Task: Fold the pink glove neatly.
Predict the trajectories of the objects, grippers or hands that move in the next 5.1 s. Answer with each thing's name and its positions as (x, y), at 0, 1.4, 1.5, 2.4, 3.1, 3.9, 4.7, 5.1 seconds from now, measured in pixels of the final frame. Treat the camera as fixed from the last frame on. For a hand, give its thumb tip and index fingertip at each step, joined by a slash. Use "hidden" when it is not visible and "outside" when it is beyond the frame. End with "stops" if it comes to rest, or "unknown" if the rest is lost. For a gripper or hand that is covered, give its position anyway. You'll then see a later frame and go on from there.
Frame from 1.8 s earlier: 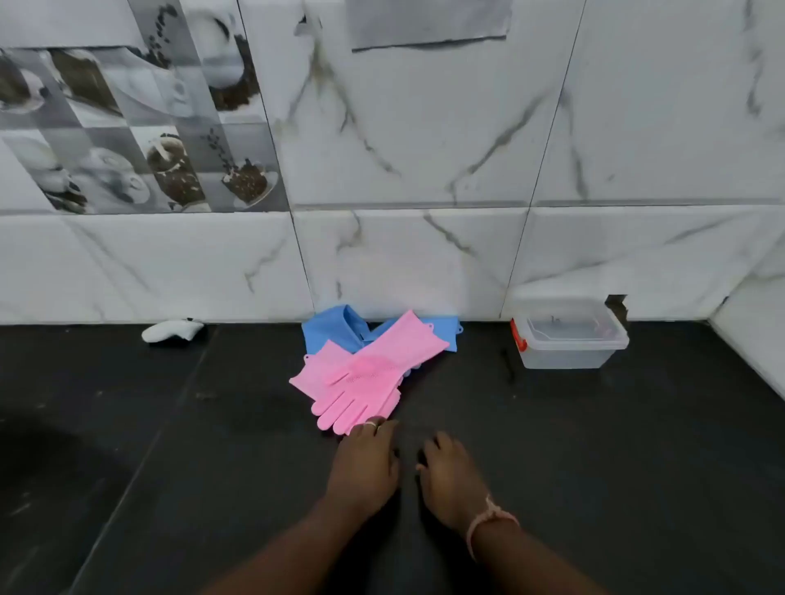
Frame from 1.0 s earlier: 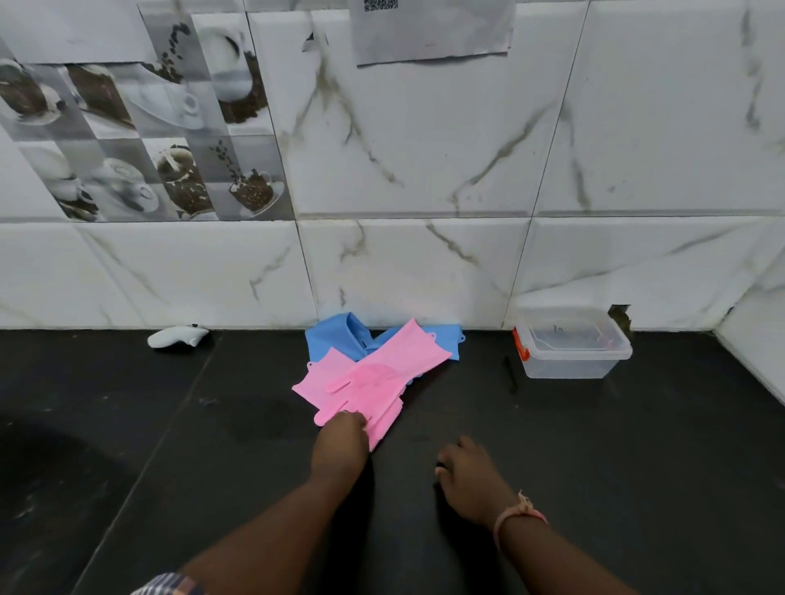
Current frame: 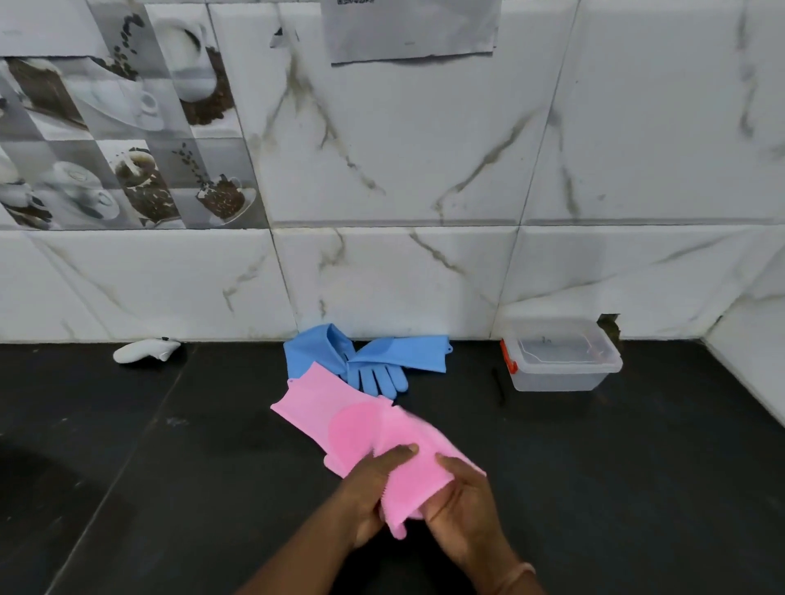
pink rubber glove: (420, 466) (420, 587) (416, 582) (464, 576) (437, 579) outside (399, 577) (404, 592)
pink rubber glove: (341, 420) (336, 423) (337, 419) (512, 440) (543, 453) stops
left hand: (423, 452)/(415, 455) (359, 472)/(334, 468) (354, 442)/(312, 454) (477, 438)/(487, 459) (422, 591)/(405, 514) (331, 502)/(325, 494) (404, 503)/(409, 488) (378, 517)/(370, 492)
right hand: (430, 461)/(420, 451) (492, 538)/(530, 519) (468, 511)/(515, 478) (540, 429)/(537, 419) (470, 546)/(534, 517) (481, 531)/(481, 546) outside/(431, 584) outside/(455, 592)

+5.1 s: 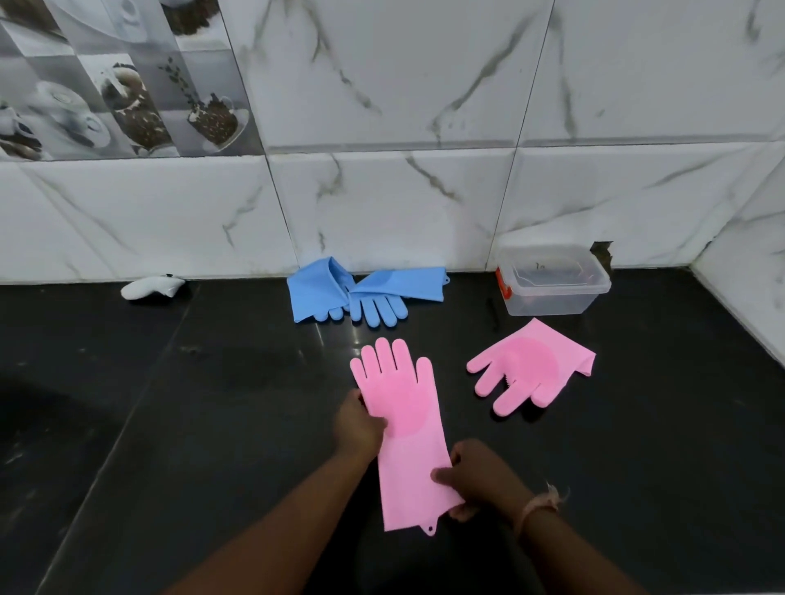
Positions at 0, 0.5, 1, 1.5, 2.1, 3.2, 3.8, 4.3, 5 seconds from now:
pink rubber glove: (407, 432) (394, 403) (392, 440) (392, 440) (392, 440) (395, 419) (399, 406) (390, 401) (389, 398)
pink rubber glove: (532, 363) (532, 363) (531, 361) (437, 358) (398, 450) (398, 423) (403, 419) stops
left hand: (381, 420)/(373, 401) (397, 432)/(392, 390) (402, 434)/(396, 387) (458, 389)/(429, 349) (403, 365)/(418, 374) (381, 385)/(383, 380) (379, 372)/(387, 370) (373, 350)/(372, 355) (375, 353)/(369, 359)
right hand: (435, 475)/(451, 472) (400, 427)/(403, 385) (492, 404)/(502, 377) (463, 322)/(450, 316) (375, 421)/(371, 376) (411, 386)/(409, 394) (422, 373)/(430, 366) (412, 365)/(425, 353) (412, 368)/(429, 357)

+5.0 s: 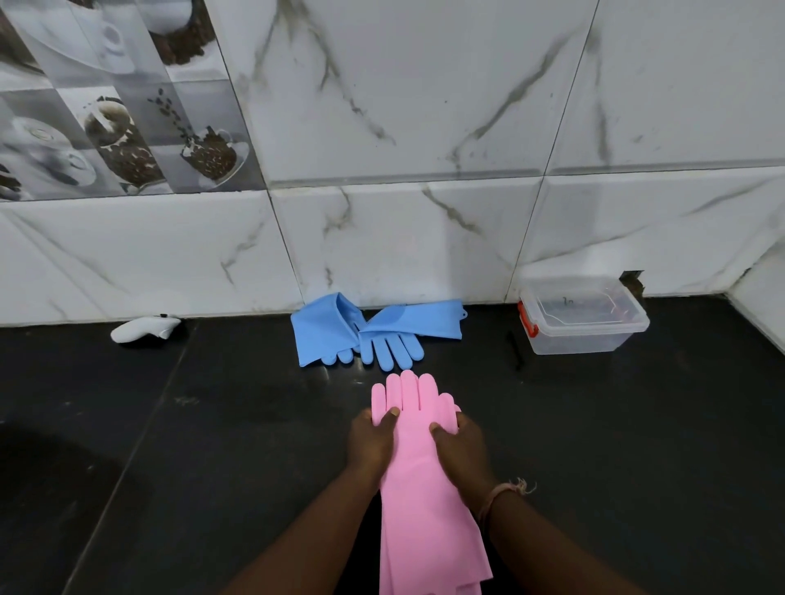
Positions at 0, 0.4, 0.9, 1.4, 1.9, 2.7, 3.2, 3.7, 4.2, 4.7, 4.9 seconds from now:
pink rubber glove: (421, 491) (423, 506) (426, 550) (430, 566) (431, 561) (432, 527) (433, 508) (434, 518) (436, 479) (453, 576) (448, 574)
pink rubber glove: (422, 481) (422, 488) (423, 496) (422, 495) (423, 494) (426, 491) (428, 489) (427, 494) (424, 445) (433, 483) (427, 491)
left hand: (392, 405)/(384, 410) (393, 436)/(380, 425) (405, 515)/(396, 518) (394, 518)/(386, 518) (397, 519)/(387, 529) (379, 428)/(374, 423) (381, 425)/(376, 418) (389, 420)/(389, 419) (395, 401)/(392, 377) (411, 472)/(418, 463) (395, 492)/(405, 472)
right hand: (435, 423)/(451, 407) (432, 438)/(462, 428) (442, 517)/(454, 506) (466, 526)/(473, 523) (461, 531)/(473, 517) (447, 411)/(451, 414) (456, 414)/(460, 410) (426, 423)/(444, 414) (435, 393)/(448, 385) (444, 468)/(445, 464) (458, 486)/(441, 483)

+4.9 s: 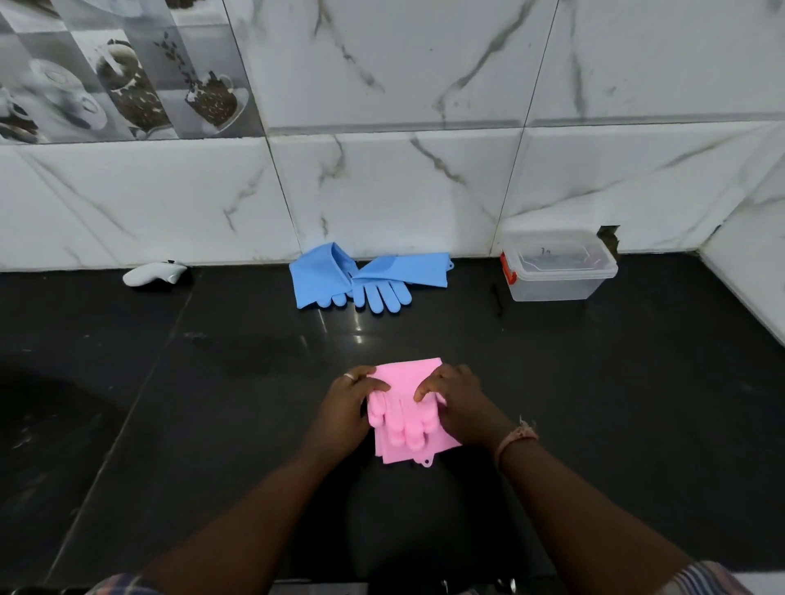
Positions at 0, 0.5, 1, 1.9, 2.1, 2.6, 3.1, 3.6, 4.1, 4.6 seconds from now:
pink rubber glove: (411, 429) (414, 422) (409, 427) (416, 409) (421, 379) (405, 360) (404, 380) (413, 393) (411, 384) (411, 391)
pink rubber glove: (407, 405) (413, 410) (408, 417) (416, 399) (421, 372) (403, 366) (406, 386) (415, 402) (419, 396) (413, 407)
left hand: (379, 405)/(388, 389) (364, 398)/(365, 387) (382, 370)/(395, 391) (407, 391)/(409, 386) (395, 369)/(398, 374) (380, 363)/(398, 366) (387, 345)/(407, 349) (409, 389)/(361, 344) (445, 408)/(414, 375) (399, 360)/(397, 373)
right hand: (434, 402)/(420, 400) (452, 378)/(456, 374) (424, 406)/(424, 398) (428, 385)/(426, 369) (433, 360)/(432, 334) (371, 418)/(362, 377) (434, 361)/(423, 357) (434, 390)/(440, 374) (420, 366)/(419, 379) (426, 367)/(414, 362)

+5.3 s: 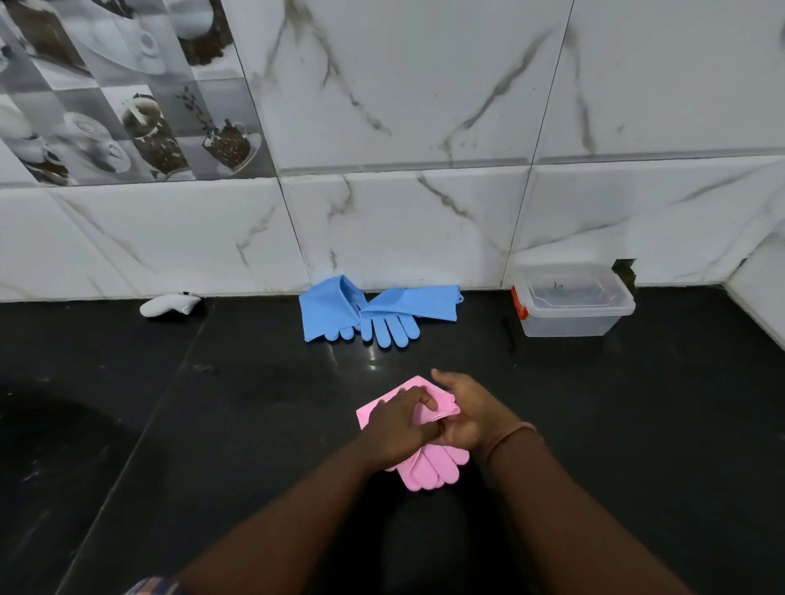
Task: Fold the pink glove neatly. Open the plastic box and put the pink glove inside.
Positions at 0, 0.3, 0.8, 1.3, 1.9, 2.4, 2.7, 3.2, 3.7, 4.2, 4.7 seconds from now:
pink rubber glove: (423, 423) (427, 433) (411, 431) (417, 422) (433, 388) (496, 414) (496, 422) (476, 409) (461, 393) (438, 389) (472, 414)
pink rubber glove: (427, 448) (431, 443) (416, 441) (419, 436) (434, 381) (496, 407) (496, 417) (481, 412) (479, 389) (463, 389) (548, 401)
clear plastic box with red latches: (572, 314) (572, 314) (572, 314) (572, 314) (572, 314) (572, 314) (572, 314) (571, 308) (556, 325) (568, 394) (555, 392)
clear plastic lid: (573, 290) (573, 290) (573, 290) (573, 290) (573, 290) (573, 290) (573, 290) (574, 289) (561, 306) (574, 375) (560, 372)
left hand: (446, 419)/(436, 410) (418, 429)/(424, 408) (389, 437)/(362, 425) (394, 413)/(400, 420) (423, 362)/(442, 369) (485, 403)/(482, 396) (466, 386)/(436, 382) (563, 413)/(506, 375) (518, 419)/(500, 362) (497, 403)/(484, 367) (514, 368)/(504, 370)
right hand: (428, 375)/(400, 401) (456, 422)/(461, 418) (431, 421)/(436, 425) (432, 417)/(433, 412) (459, 367)/(462, 360) (509, 407)/(518, 391) (502, 396)/(524, 397) (578, 292)/(581, 308) (554, 321)/(562, 319) (569, 400)/(586, 401) (629, 371)/(630, 381)

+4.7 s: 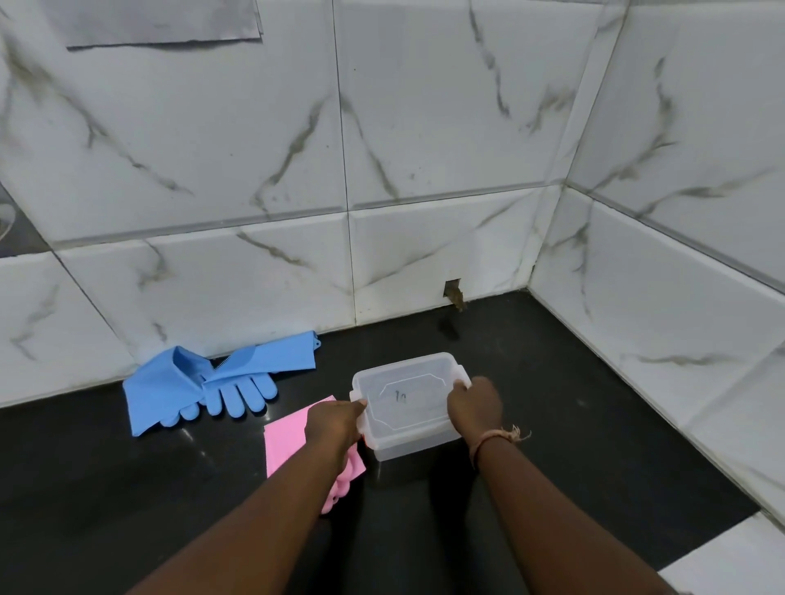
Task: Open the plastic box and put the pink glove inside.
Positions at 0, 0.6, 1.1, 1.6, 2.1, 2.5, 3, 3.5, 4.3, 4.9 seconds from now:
clear plastic box with red latches: (411, 417) (409, 425) (412, 426) (412, 427) (409, 425) (412, 429) (416, 427) (432, 415) (429, 403) (409, 415)
clear plastic lid: (410, 397) (407, 406) (410, 407) (411, 407) (408, 406) (410, 410) (414, 409) (431, 398) (431, 383) (425, 374)
left hand: (366, 406)/(358, 410) (363, 403)/(345, 407) (366, 402)/(346, 408) (368, 407)/(345, 409) (363, 412)/(342, 412) (367, 412)/(346, 418) (368, 407)/(345, 409) (347, 405)/(370, 409) (380, 402)/(374, 394) (364, 419)/(362, 408)
right hand: (459, 383)/(465, 390) (451, 399)/(463, 404) (453, 400)/(471, 406) (456, 398)/(472, 397) (454, 391)/(467, 391) (463, 397)/(473, 395) (455, 410)/(474, 406) (363, 415)/(379, 393) (382, 403)/(385, 391) (377, 386)/(379, 355)

